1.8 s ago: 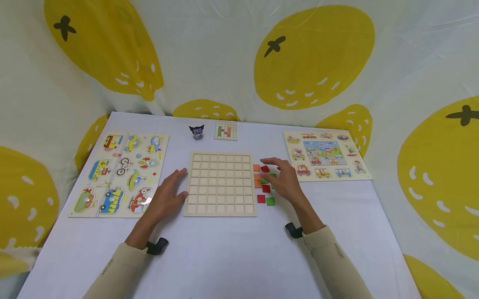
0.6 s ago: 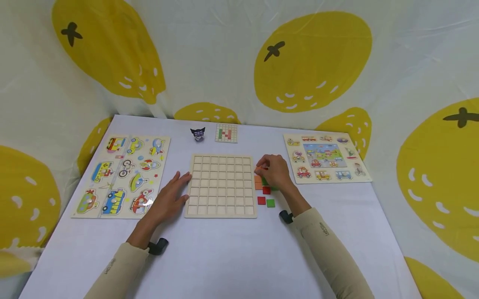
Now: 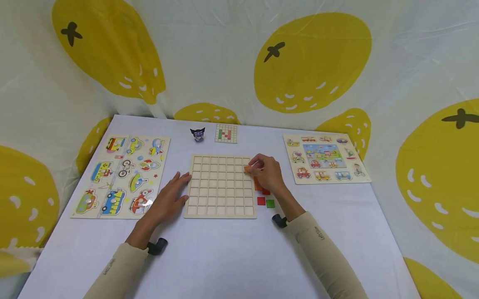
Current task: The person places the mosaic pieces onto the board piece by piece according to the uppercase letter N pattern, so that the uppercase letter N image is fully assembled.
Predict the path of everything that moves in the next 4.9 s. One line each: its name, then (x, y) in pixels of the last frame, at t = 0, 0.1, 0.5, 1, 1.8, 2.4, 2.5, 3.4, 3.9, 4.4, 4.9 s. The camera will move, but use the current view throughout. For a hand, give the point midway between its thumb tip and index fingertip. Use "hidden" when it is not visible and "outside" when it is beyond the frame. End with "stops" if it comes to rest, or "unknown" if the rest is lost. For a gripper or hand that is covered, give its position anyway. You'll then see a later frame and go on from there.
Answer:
orange square tile: (248, 169) (245, 169) (235, 173) (230, 175) stops
orange square tile: (257, 179) (257, 179) (257, 179) (257, 179) (257, 179) (257, 179) (257, 179) (258, 179) (247, 179) (234, 183) (231, 184)
right hand: (253, 167) (251, 167) (242, 172) (236, 173) (237, 173) (257, 175) (259, 177) (261, 178) (252, 179) (239, 182) (237, 183)

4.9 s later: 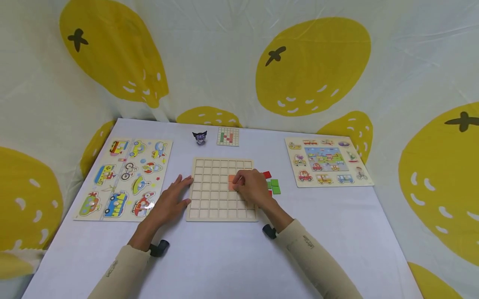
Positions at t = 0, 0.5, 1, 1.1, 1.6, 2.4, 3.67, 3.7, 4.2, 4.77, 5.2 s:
orange square tile: (260, 190) (260, 190) (260, 190) (261, 190) (261, 191) (245, 194) (232, 195) stops
right hand: (238, 186) (250, 183) (264, 189) (263, 190) (262, 192) (250, 193) (239, 194) (239, 193) (263, 194) (266, 205) (267, 204)

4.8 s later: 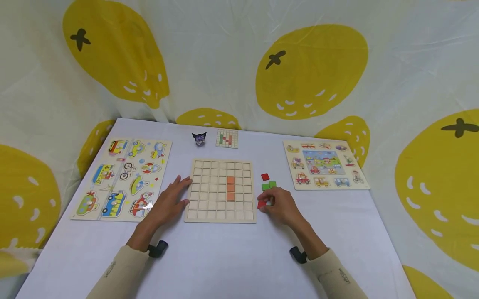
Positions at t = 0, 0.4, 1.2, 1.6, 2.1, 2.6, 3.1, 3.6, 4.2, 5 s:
red square tile: (261, 205) (262, 205) (243, 203) (234, 204) stops
right hand: (264, 206) (265, 205) (250, 202) (241, 204) (238, 204) (237, 204) (252, 197) (269, 196) (266, 199) (264, 196)

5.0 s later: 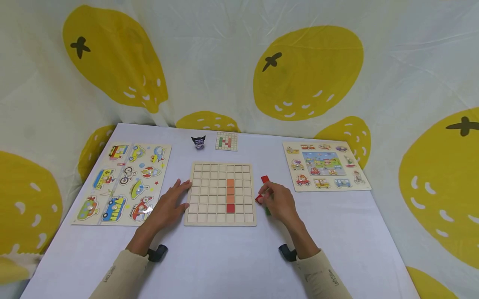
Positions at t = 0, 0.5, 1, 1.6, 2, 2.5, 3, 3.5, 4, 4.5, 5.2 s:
red square tile: (259, 199) (240, 198) (225, 200) stops
red square tile: (265, 179) (265, 179) (265, 179) (265, 179) (265, 179) (265, 179) (264, 178) (261, 179) (247, 183) (230, 191) (215, 190)
right hand: (264, 198) (247, 196) (232, 198) (227, 198) (233, 194) (260, 178) (269, 179) (265, 178) (253, 181) (237, 190) (221, 190)

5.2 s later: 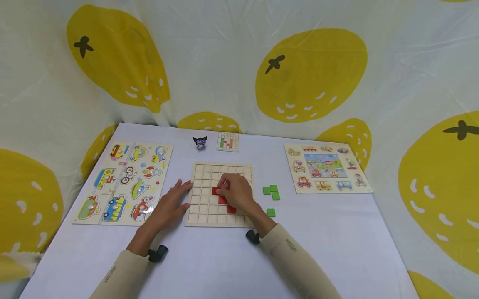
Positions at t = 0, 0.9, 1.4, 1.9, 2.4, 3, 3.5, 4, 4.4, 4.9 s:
green square tile: (266, 191) (266, 191) (266, 191) (266, 191) (267, 191) (262, 190) (245, 184) (226, 183) (214, 182) (206, 183)
right hand: (222, 190) (220, 191) (236, 189) (258, 189) (271, 192) (265, 192) (251, 183) (232, 182) (220, 181) (212, 181)

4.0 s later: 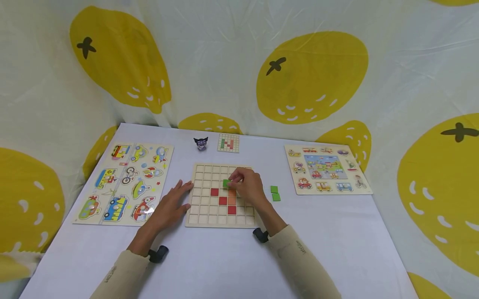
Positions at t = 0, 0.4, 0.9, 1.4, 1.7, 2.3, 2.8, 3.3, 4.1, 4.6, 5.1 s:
green square tile: (227, 184) (215, 183) (207, 183) stops
green square tile: (274, 189) (274, 189) (274, 189) (274, 189) (274, 189) (274, 189) (274, 189) (274, 189) (272, 188) (259, 189) (240, 193)
right hand: (233, 182) (221, 182) (213, 182) (212, 183) (214, 183) (237, 183) (262, 185) (279, 187) (277, 188) (264, 187) (246, 192)

